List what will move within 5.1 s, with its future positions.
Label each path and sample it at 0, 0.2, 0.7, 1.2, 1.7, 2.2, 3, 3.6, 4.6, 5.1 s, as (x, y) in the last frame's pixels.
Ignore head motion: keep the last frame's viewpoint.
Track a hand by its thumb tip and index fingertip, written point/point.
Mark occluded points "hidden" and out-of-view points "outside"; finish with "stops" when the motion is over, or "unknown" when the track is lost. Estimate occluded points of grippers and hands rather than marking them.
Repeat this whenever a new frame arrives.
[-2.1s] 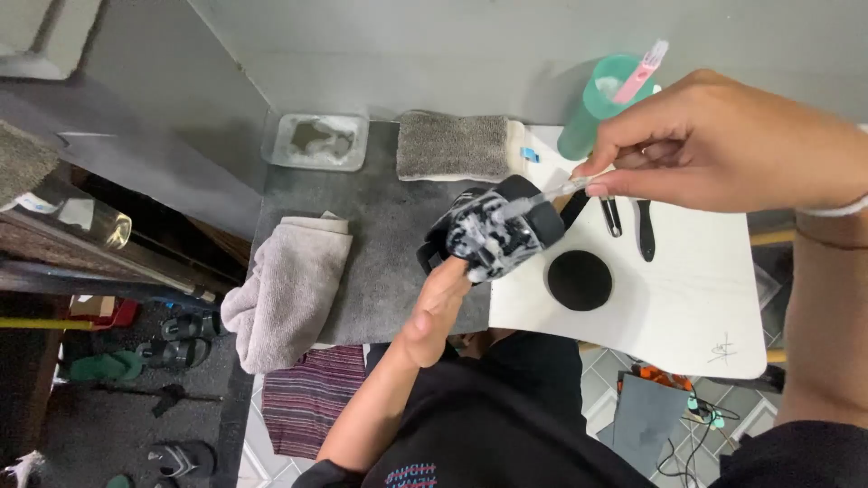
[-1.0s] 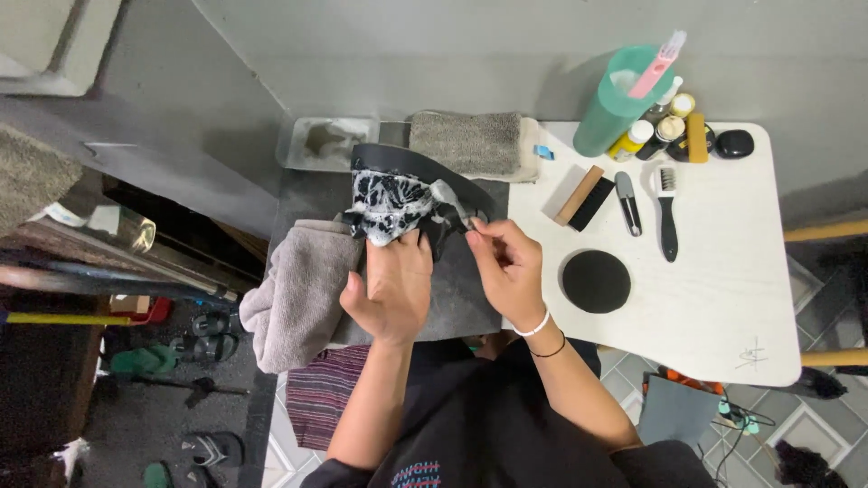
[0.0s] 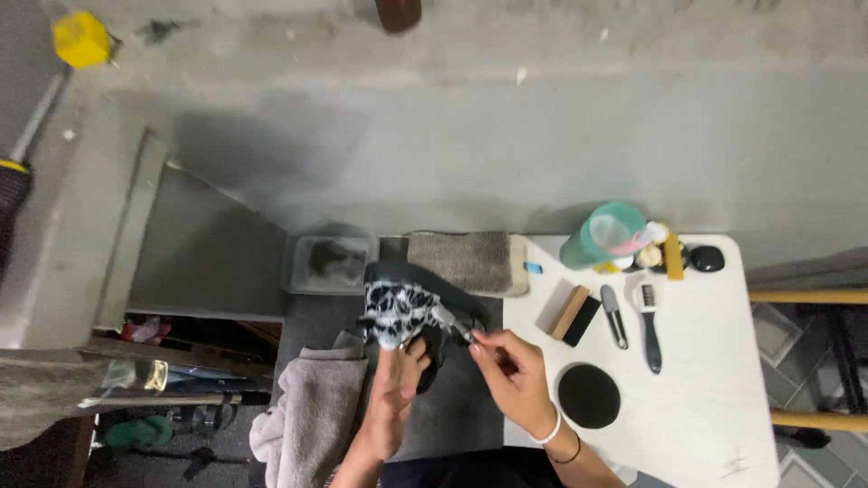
black soapy shoe: (418, 306) (415, 331) (395, 257) (408, 248) (403, 248) (410, 251) (411, 244) (420, 252) (416, 251) (406, 253)
clear toothbrush: (462, 329) (456, 353) (466, 274) (443, 275) (444, 265) (445, 272) (444, 275) (442, 279) (451, 285) (456, 276)
left hand: (409, 379)/(396, 313) (412, 392)/(398, 336) (409, 345)/(402, 282) (421, 324)/(410, 250) (412, 324)/(405, 259) (417, 334)/(409, 272) (419, 327)/(414, 260) (424, 325)/(424, 252) (414, 328)/(415, 266) (404, 328)/(408, 270)
right hand: (475, 347)/(473, 350) (469, 370)/(470, 373) (479, 303)/(472, 295) (461, 291)/(455, 291) (462, 284)/(455, 283) (458, 286)/(454, 296) (468, 287)/(463, 288) (465, 288)/(459, 297) (471, 297)/(466, 303) (470, 291)/(466, 296)

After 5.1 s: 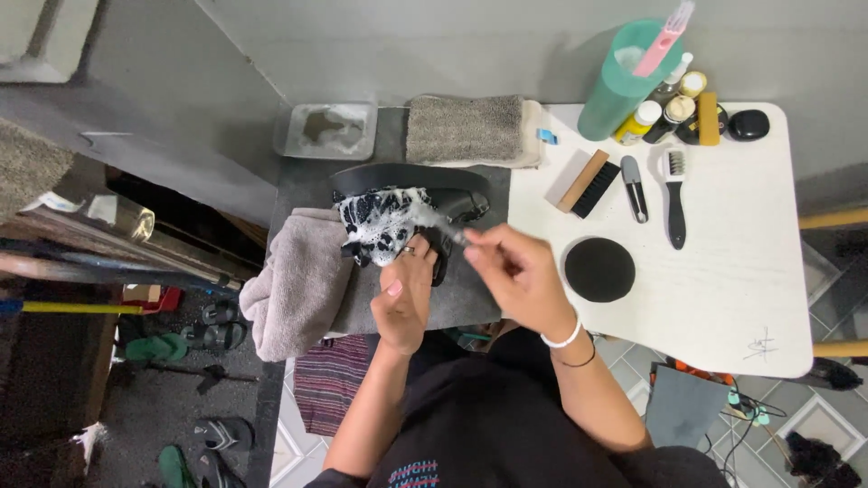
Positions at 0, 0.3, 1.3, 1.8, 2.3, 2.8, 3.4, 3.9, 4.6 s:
black soapy shoe: (403, 211) (399, 211) (395, 208) (387, 178) (391, 176) (396, 175) (399, 176) (389, 176) (389, 177)
clear toothbrush: (454, 233) (458, 224) (453, 219) (441, 211) (435, 208) (441, 209) (437, 212) (453, 195) (465, 193)
left hand: (400, 290)/(405, 230) (390, 286)/(405, 237) (387, 278)/(397, 240) (373, 243)/(371, 191) (365, 245)/(380, 203) (367, 249)/(393, 211) (366, 242)/(398, 203) (357, 246)/(383, 206) (358, 244)/(382, 207)
right hand: (470, 249)/(465, 254) (475, 243)/(471, 247) (469, 237)/(465, 239) (461, 225)/(456, 222) (458, 218)/(457, 223) (465, 217)/(465, 222) (459, 219)/(460, 226) (473, 208)/(471, 215) (482, 206)/(479, 211)

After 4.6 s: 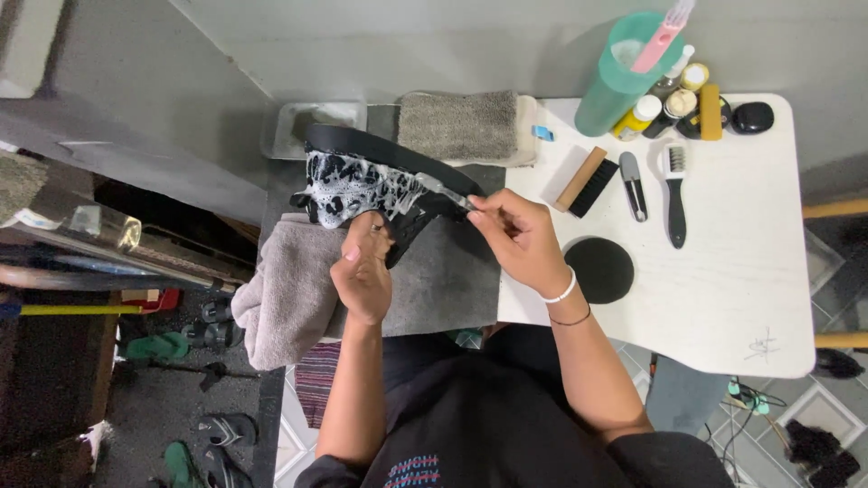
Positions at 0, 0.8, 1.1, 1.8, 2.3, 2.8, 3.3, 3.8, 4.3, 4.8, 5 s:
black soapy shoe: (380, 180) (378, 176) (381, 172) (430, 130) (456, 127) (473, 124) (474, 120) stops
clear toothbrush: (457, 198) (430, 227) (438, 222) (469, 189) (476, 177) (473, 183) (474, 178) (470, 173) (481, 175) (501, 164) (505, 164)
left hand: (349, 251)/(373, 211) (355, 246)/(367, 208) (354, 239)/(365, 206) (393, 157)/(421, 163) (419, 132)/(428, 150) (438, 127)/(434, 150) (441, 126)/(454, 149) (447, 130)/(450, 159) (446, 125)/(459, 148) (441, 122)/(455, 144) (440, 121)/(451, 144)
right hand: (475, 211)/(472, 217) (447, 239)/(444, 237) (454, 237)/(451, 234) (497, 189)/(500, 197) (506, 180)/(511, 192) (506, 182)/(521, 198) (511, 181)/(513, 191) (511, 173)/(513, 186) (520, 171)/(522, 185) (538, 163)/(548, 182) (547, 162)/(552, 182)

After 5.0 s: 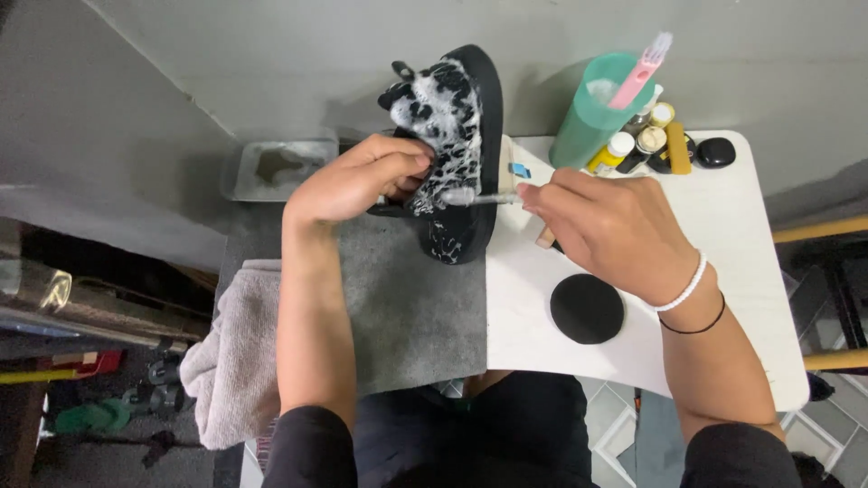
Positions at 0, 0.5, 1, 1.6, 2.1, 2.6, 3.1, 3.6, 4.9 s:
clear toothbrush: (494, 198) (509, 202) (495, 199) (466, 211) (463, 214) (458, 222) (467, 232) (472, 221) (503, 209)
left hand: (418, 155)/(431, 180) (423, 159)/(392, 178) (422, 159)/(395, 179) (427, 160)/(404, 181) (426, 158)/(403, 179) (429, 161)/(414, 182) (429, 155)/(418, 175) (420, 153)/(439, 146) (419, 155)/(399, 174)
right hand: (539, 195)/(544, 215) (556, 202)/(546, 205) (538, 203)/(531, 194) (514, 200)/(508, 211) (520, 206)/(502, 212) (511, 215)/(490, 217) (538, 230)/(507, 233) (524, 222)/(502, 219) (549, 210)/(540, 209)

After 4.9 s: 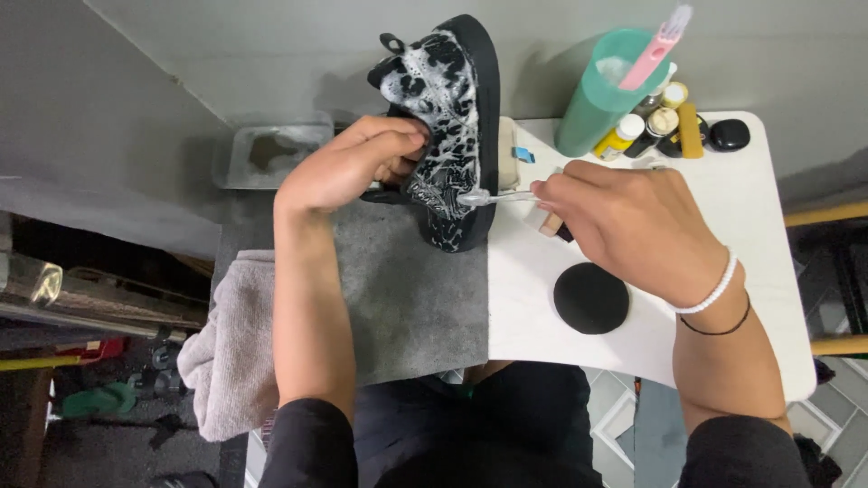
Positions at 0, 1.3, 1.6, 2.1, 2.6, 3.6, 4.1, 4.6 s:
clear toothbrush: (509, 197) (474, 245) (483, 228) (500, 227) (484, 245) (471, 229) (463, 233) (451, 242)
left hand: (420, 139)/(399, 160) (427, 139)/(416, 165) (422, 136)/(427, 165) (420, 134)/(385, 150) (415, 132)/(414, 162) (417, 142)/(440, 166) (433, 147)/(450, 172) (433, 141)/(449, 168)
right hand: (558, 198)/(548, 197) (523, 253)/(515, 260) (538, 234)/(528, 247) (563, 229)/(555, 237) (538, 239)/(526, 257) (521, 244)/(502, 240) (508, 250)/(483, 239) (492, 262)/(472, 249)

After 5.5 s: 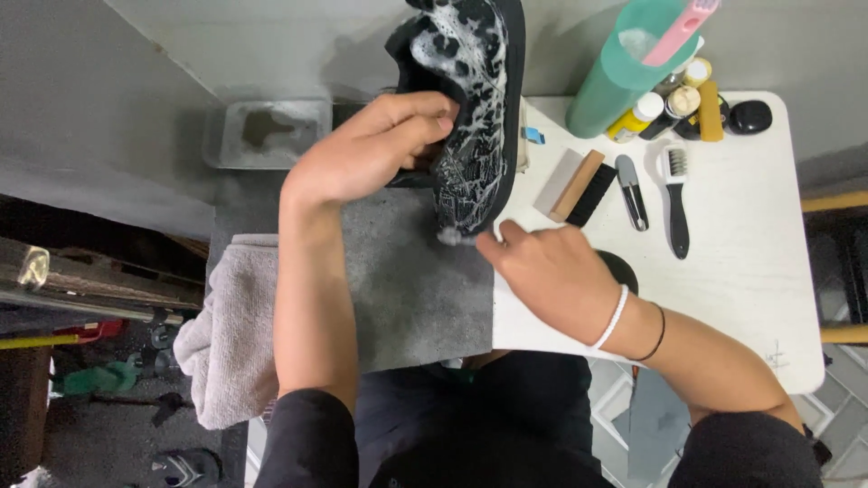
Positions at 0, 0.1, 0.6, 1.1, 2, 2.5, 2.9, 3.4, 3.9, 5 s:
clear toothbrush: (467, 240) (465, 227) (472, 240) (488, 226) (495, 205) (511, 171) (495, 166) (497, 144) (493, 160) (523, 118)
left hand: (447, 117)/(469, 111) (448, 122)/(445, 141) (447, 117)/(461, 127) (445, 115)/(420, 134) (425, 112)/(454, 131) (422, 113)/(443, 141) (427, 116)/(445, 147) (419, 121)/(423, 152) (413, 117)/(437, 145) (430, 132)/(423, 162)
right hand: (521, 251)/(500, 245) (525, 245)/(499, 235) (530, 250)/(509, 247) (555, 235)/(544, 242) (542, 202)/(548, 222) (558, 177)/(561, 197) (543, 162)/(543, 175) (538, 149)/(556, 170) (530, 166)/(543, 179) (564, 140)/(563, 138)

